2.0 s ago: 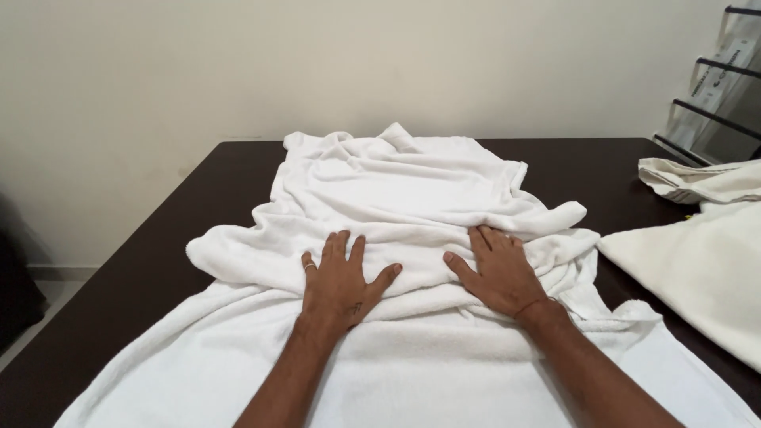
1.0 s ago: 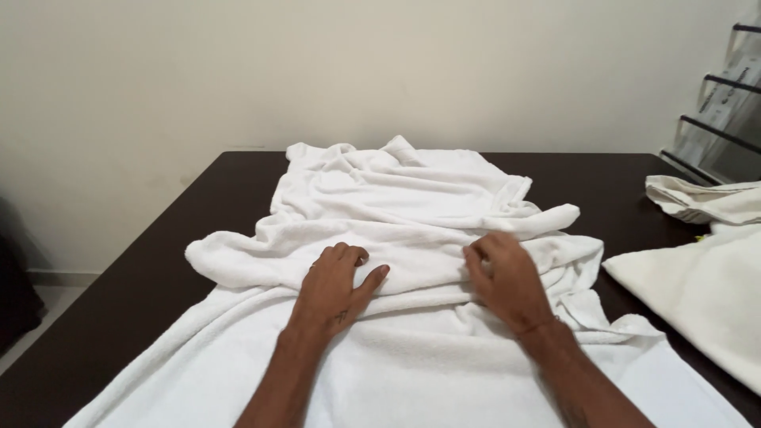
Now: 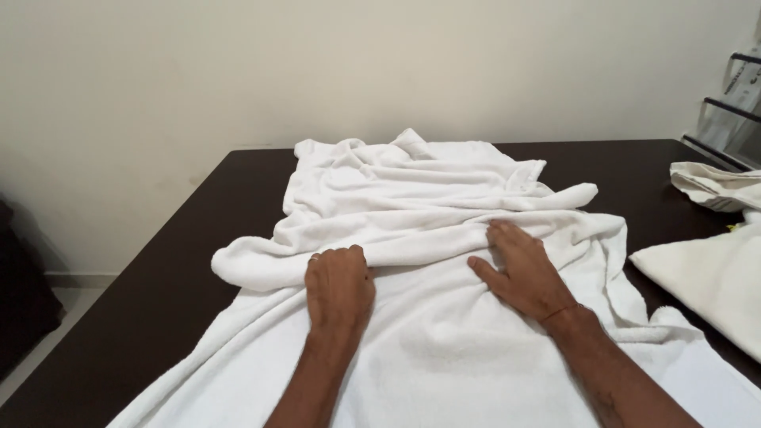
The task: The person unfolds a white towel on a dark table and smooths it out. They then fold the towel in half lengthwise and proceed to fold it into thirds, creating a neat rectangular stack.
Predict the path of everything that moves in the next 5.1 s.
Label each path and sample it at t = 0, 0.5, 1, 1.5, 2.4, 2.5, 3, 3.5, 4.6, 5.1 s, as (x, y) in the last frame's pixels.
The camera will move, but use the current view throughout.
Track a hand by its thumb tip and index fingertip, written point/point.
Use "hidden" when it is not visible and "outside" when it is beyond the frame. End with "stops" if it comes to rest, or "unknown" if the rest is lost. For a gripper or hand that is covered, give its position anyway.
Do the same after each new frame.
white towel: (419, 250) (438, 248) (437, 271) (436, 278) (428, 275) (428, 274) (424, 249) (407, 218) (402, 226) (411, 250)
cream towel: (723, 262) (723, 262) (723, 262) (723, 262) (723, 262) (723, 262) (723, 262) (723, 262) outside outside
left hand: (363, 270)/(359, 275) (398, 285)/(366, 245) (395, 348)/(374, 337) (275, 365)/(227, 336) (222, 381)/(186, 404) (249, 375)/(230, 372) (328, 302)/(281, 259) (317, 255)/(278, 228) (299, 255)/(280, 247) (286, 341)/(251, 297)
right hand: (470, 265)/(490, 229) (547, 243)/(548, 271) (581, 292)/(583, 326) (579, 352)/(593, 307) (584, 343)/(602, 303) (585, 339)/(606, 300) (556, 301)/(582, 264) (520, 247)/(541, 219) (679, 262)/(686, 242) (640, 366)/(642, 312)

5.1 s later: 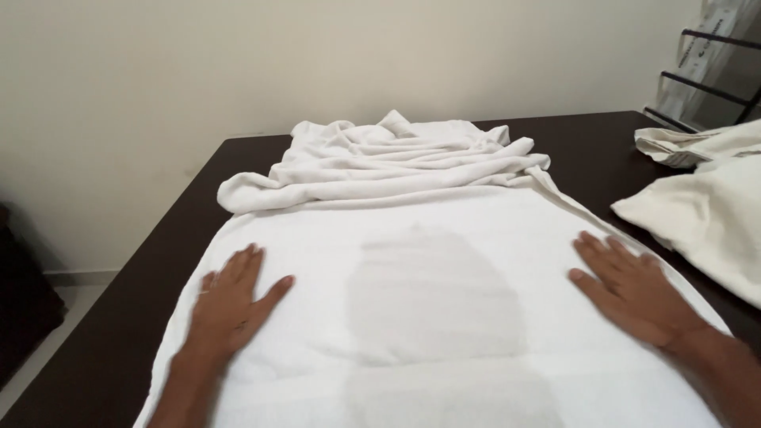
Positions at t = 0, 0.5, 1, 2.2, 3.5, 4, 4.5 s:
white towel: (390, 202) (389, 214) (374, 220) (383, 220) (393, 243) (381, 217) (376, 199)
left hand: (289, 282)/(254, 251) (374, 334)/(333, 292) (214, 374)/(171, 336) (232, 369)/(195, 335) outside/(308, 377) (375, 311)/(337, 268) (330, 260)/(301, 235)
right hand: (575, 280)/(579, 242) (450, 317)/(455, 273) (553, 318)/(567, 274) (574, 321)/(600, 286) outside/(538, 363) (447, 289)/(459, 248) (448, 236)/(462, 212)

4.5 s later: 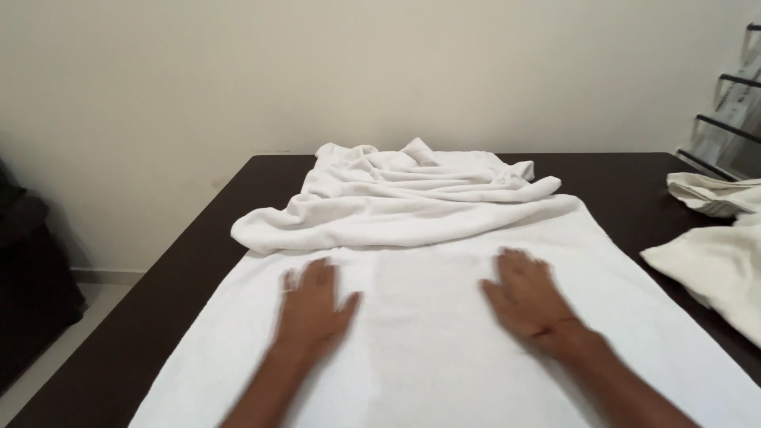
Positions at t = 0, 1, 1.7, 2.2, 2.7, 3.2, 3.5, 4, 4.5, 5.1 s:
white towel: (410, 238) (420, 231) (426, 248) (417, 260) (412, 269) (412, 271) (414, 270) (415, 275) (413, 276) (410, 287)
left hand: (357, 298)/(330, 267) (406, 279)/(382, 246) (382, 263)/(368, 248) (323, 270)/(259, 253) (249, 304)/(222, 300) (275, 299)/(238, 300) (250, 293)/(219, 265) (264, 308)/(250, 292) (242, 297)/(231, 273) (257, 265)/(247, 289)
right hand: (484, 284)/(500, 259) (453, 295)/(466, 259) (472, 293)/(487, 274) (473, 304)/(502, 262) (474, 308)/(508, 271) (474, 311)/(512, 274) (475, 315)/(515, 276) (480, 320)/(528, 284) (483, 317)/(526, 279) (500, 296)/(553, 310)

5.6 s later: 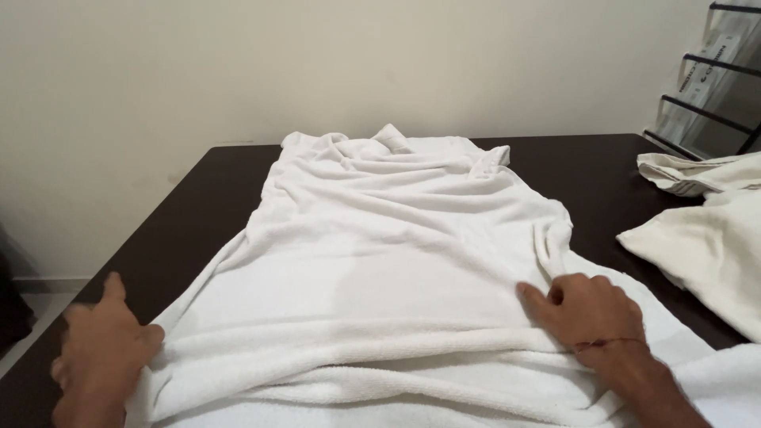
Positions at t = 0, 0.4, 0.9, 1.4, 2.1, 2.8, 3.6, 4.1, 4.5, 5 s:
white towel: (383, 303) (397, 307) (403, 303) (401, 296) (398, 264) (382, 230) (387, 226) (386, 230) (394, 233) (398, 226)
left hand: (152, 345)/(101, 284) (328, 305)/(304, 259) (316, 291)/(281, 270) (312, 278)/(275, 268) (332, 228)/(300, 195) (323, 185)/(291, 167) (277, 143)/(272, 139) (257, 175)/(230, 143) (312, 176)/(289, 152) (273, 170)/(244, 126)
right hand: (518, 299)/(559, 330) (557, 270)/(579, 268) (535, 267)/(564, 274) (489, 228)/(526, 259) (486, 206)/(518, 217) (437, 177)/(450, 168) (462, 177)/(486, 165) (467, 179)/(486, 183) (472, 180)/(490, 185) (469, 176)/(490, 177)

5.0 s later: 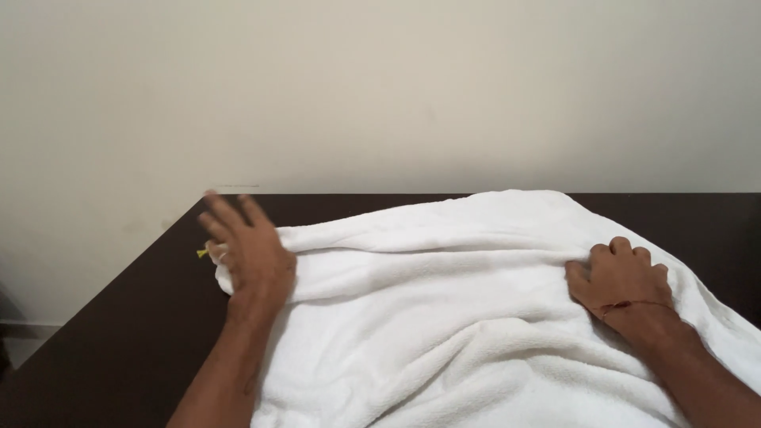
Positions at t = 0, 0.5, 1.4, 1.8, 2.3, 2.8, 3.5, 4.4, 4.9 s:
white towel: (464, 351) (470, 351) (475, 362) (477, 359) (467, 358) (465, 356) (463, 360) stops
left hand: (278, 254)/(239, 193) (363, 298)/(331, 283) (385, 289)/(327, 265) (374, 300)/(334, 289) (329, 295)/(311, 289) (308, 279)/(281, 274) (307, 265)/(303, 230) (333, 278)/(302, 253) (361, 299)/(315, 275)
right hand: (568, 269)/(598, 269) (574, 266)/(617, 303) (554, 245)/(573, 225) (552, 243)/(566, 251) (602, 246)/(629, 269) (586, 247)/(612, 268) (579, 251)/(607, 248) (548, 244)/(583, 209) (543, 252)/(563, 229)

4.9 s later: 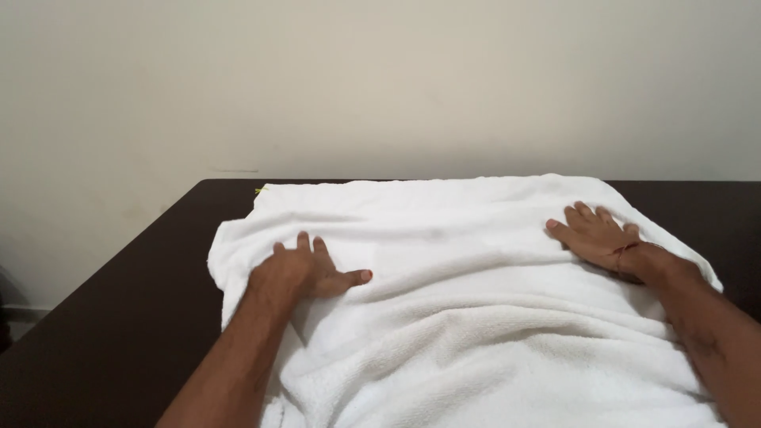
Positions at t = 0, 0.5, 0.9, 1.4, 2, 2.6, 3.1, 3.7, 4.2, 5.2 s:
white towel: (464, 339) (465, 333) (464, 334) (456, 341) (447, 354) outside outside outside outside (445, 321)
left hand: (366, 277)/(320, 256) (371, 286)/(317, 247) (335, 250)/(301, 223) (329, 242)/(284, 218) (327, 323)/(278, 279) (274, 403)/(261, 394) (252, 372)/(196, 393) outside/(59, 407) outside/(265, 400) (342, 277)/(312, 245)
right hand: (549, 233)/(569, 211) (548, 235)/(571, 212) (548, 237)/(571, 215) (544, 244)/(567, 215) (566, 273)/(585, 272) outside/(674, 381) outside/(670, 392) outside/(687, 399) outside/(683, 376) (587, 291)/(601, 252)

